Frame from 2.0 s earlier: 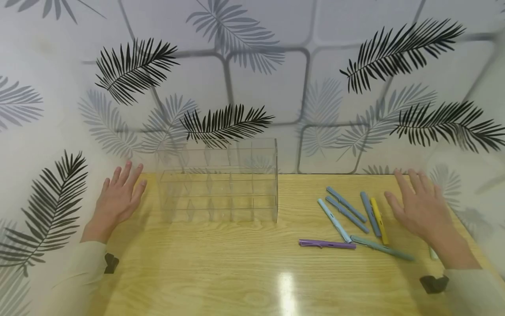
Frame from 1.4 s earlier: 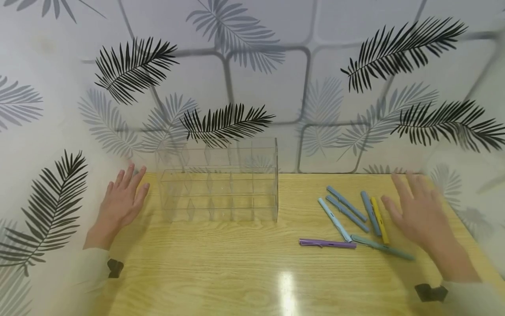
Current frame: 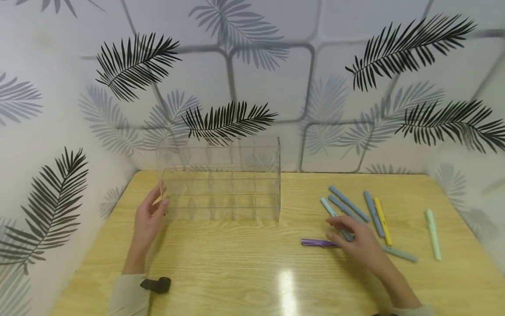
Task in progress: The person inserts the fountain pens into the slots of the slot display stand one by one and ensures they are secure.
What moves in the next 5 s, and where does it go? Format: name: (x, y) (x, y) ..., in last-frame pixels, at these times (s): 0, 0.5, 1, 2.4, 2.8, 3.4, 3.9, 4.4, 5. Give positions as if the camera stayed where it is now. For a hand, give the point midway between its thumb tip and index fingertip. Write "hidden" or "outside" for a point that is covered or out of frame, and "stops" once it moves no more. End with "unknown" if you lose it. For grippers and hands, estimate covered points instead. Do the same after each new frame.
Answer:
purple fountain pen: (325, 243) (323, 242) (320, 241) (315, 222) (295, 199) (270, 176) (246, 146) (222, 124) (210, 126)
right hand: (322, 222) (316, 231) (313, 236) (312, 197) (299, 176) (279, 154) (258, 128) (237, 108) (223, 111)

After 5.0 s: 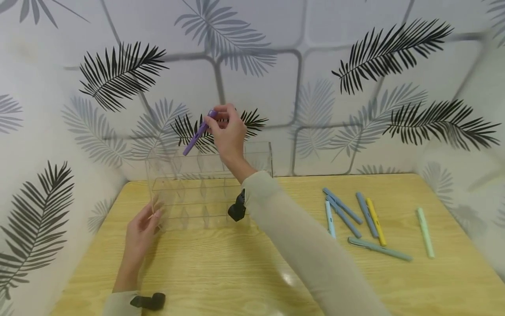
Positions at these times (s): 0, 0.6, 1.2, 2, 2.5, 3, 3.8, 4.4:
purple fountain pen: (200, 133) (193, 147) (195, 151) stops
right hand: (213, 118) (206, 130) (210, 135) (213, 132) (245, 136) (292, 164) (322, 204) (323, 218)

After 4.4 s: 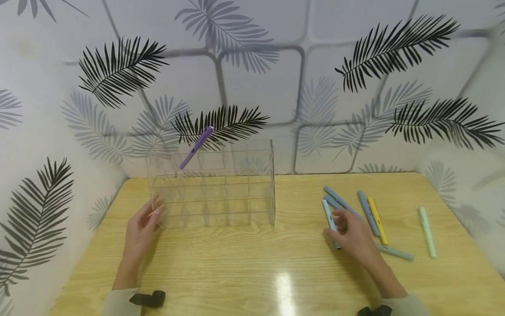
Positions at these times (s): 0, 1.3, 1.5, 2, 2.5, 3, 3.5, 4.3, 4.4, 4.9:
light blue fountain pen: (331, 223) (329, 215) (327, 213) (328, 208) (312, 192) (287, 172) (265, 145) (237, 126) (236, 125) (223, 134)
right hand: (324, 216) (331, 206) (334, 201) (334, 188) (317, 169) (293, 149) (276, 125) (252, 109) (250, 110) (237, 119)

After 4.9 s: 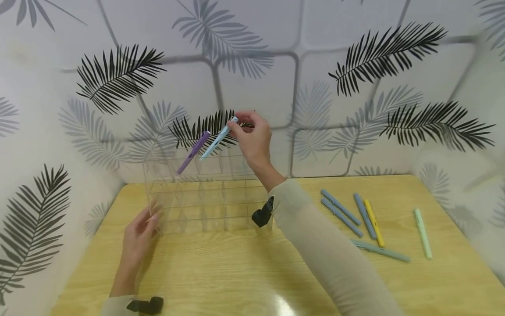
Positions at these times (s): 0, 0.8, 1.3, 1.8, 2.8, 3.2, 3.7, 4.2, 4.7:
light blue fountain pen: (219, 138) (216, 150) stops
right hand: (233, 123) (230, 133) (231, 134) (240, 133) (288, 160) (310, 177) (339, 185) (363, 194) (363, 203)

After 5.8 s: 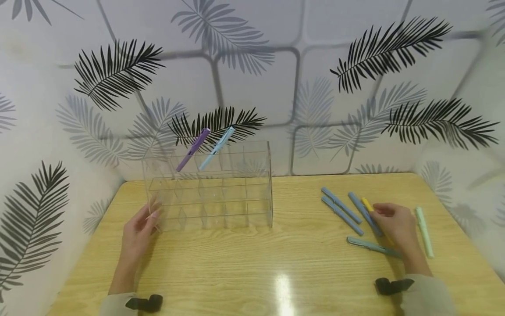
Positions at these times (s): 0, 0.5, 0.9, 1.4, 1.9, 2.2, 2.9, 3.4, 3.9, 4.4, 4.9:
yellow fountain pen: (371, 210) (382, 200) (376, 196) (362, 202) (343, 193) (333, 183) (296, 155) (271, 134) (254, 127) (241, 136) (238, 147)
right hand: (364, 205) (375, 190) (364, 191) (353, 185) (343, 173) (335, 165) (306, 140) (284, 121) (268, 115) (255, 121) (252, 129)

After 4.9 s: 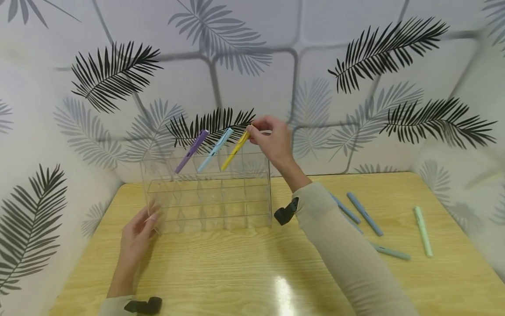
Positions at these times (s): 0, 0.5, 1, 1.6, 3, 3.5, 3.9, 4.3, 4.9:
mint green fountain pen: (424, 231) (424, 231) (424, 231) (424, 231) (424, 231) (424, 231) (424, 231) (424, 231) (420, 219)
right hand: (250, 130) (253, 131) (255, 130) (281, 142) (359, 179) (394, 188) (405, 199) (403, 207) (405, 212)

